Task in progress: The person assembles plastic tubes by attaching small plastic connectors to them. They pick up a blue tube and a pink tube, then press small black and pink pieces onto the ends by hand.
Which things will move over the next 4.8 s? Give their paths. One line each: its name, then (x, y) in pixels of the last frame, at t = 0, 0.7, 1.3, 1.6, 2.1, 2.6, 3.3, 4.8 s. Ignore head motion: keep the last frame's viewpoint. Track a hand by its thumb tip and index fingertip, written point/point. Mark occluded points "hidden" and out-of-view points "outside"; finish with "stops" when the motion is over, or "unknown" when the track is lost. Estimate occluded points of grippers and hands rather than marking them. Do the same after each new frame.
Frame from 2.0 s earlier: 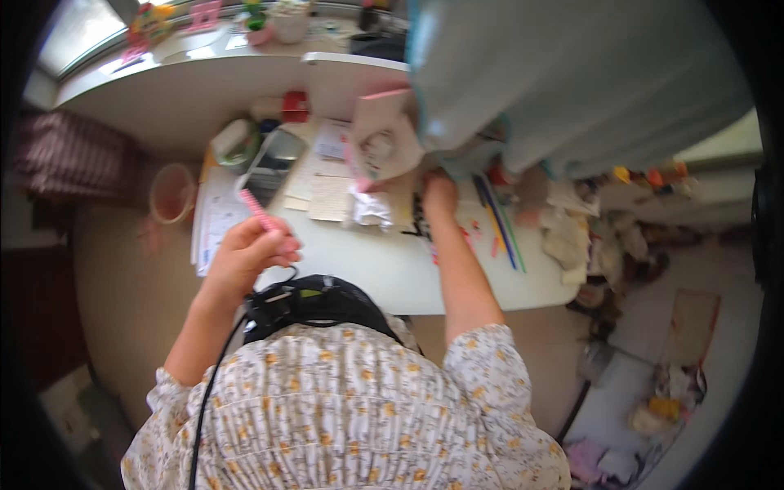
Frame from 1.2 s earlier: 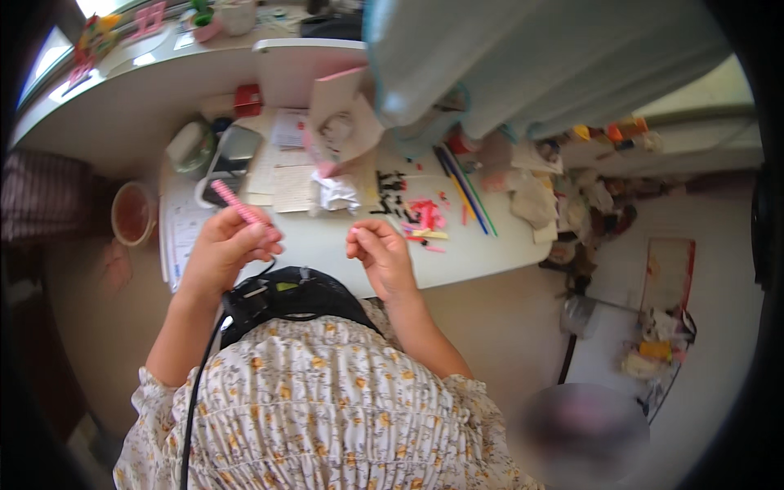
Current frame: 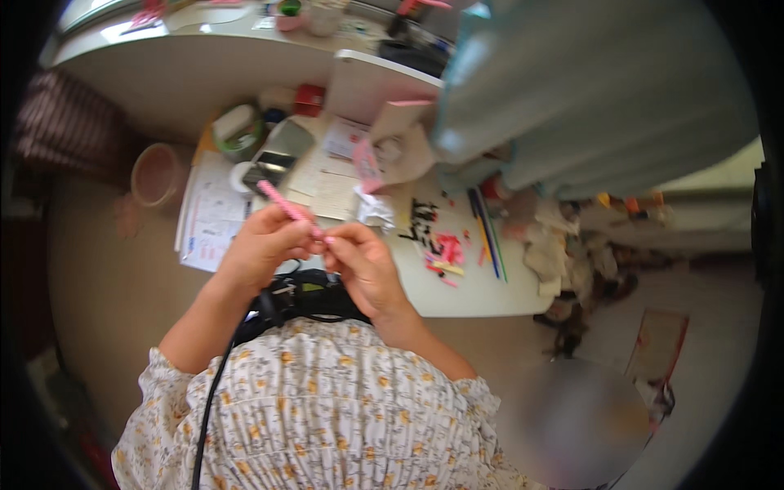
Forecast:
pink ribbed plastic tube: (290, 208) (297, 211) (300, 217) (301, 218) (299, 221) (295, 220) (295, 222) (291, 245)
left hand: (307, 226)/(312, 220) (312, 228)/(317, 223) (320, 231)/(322, 226) (323, 235)/(324, 232) (324, 245)/(322, 233) (325, 242)/(320, 231) (326, 243)/(321, 234) (330, 264)/(317, 247)

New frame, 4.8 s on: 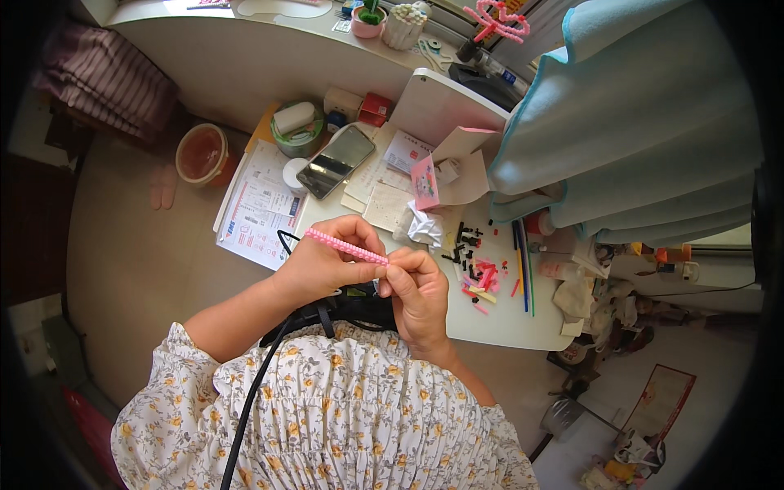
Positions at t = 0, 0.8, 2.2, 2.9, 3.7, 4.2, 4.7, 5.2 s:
left hand: (383, 272)/(372, 253) (383, 267)/(379, 252) (382, 261)/(378, 250) (384, 269)/(377, 255) (387, 271)/(378, 257) (382, 253)/(379, 246) stops

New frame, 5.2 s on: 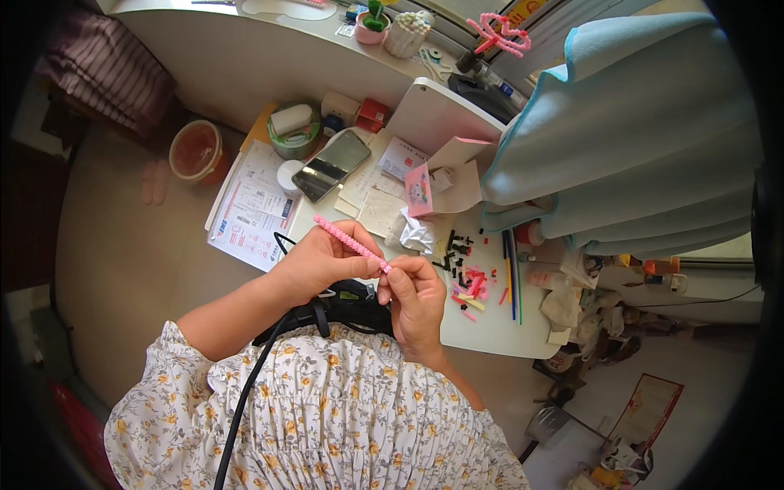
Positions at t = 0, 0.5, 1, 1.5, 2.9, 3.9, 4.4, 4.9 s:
left hand: (378, 263)/(374, 255) (379, 278)/(371, 261) (377, 280)/(370, 266) (382, 278)/(374, 265) (382, 274)/(373, 260) (382, 269)/(377, 259) (386, 273)/(378, 262) (384, 276)/(378, 262)

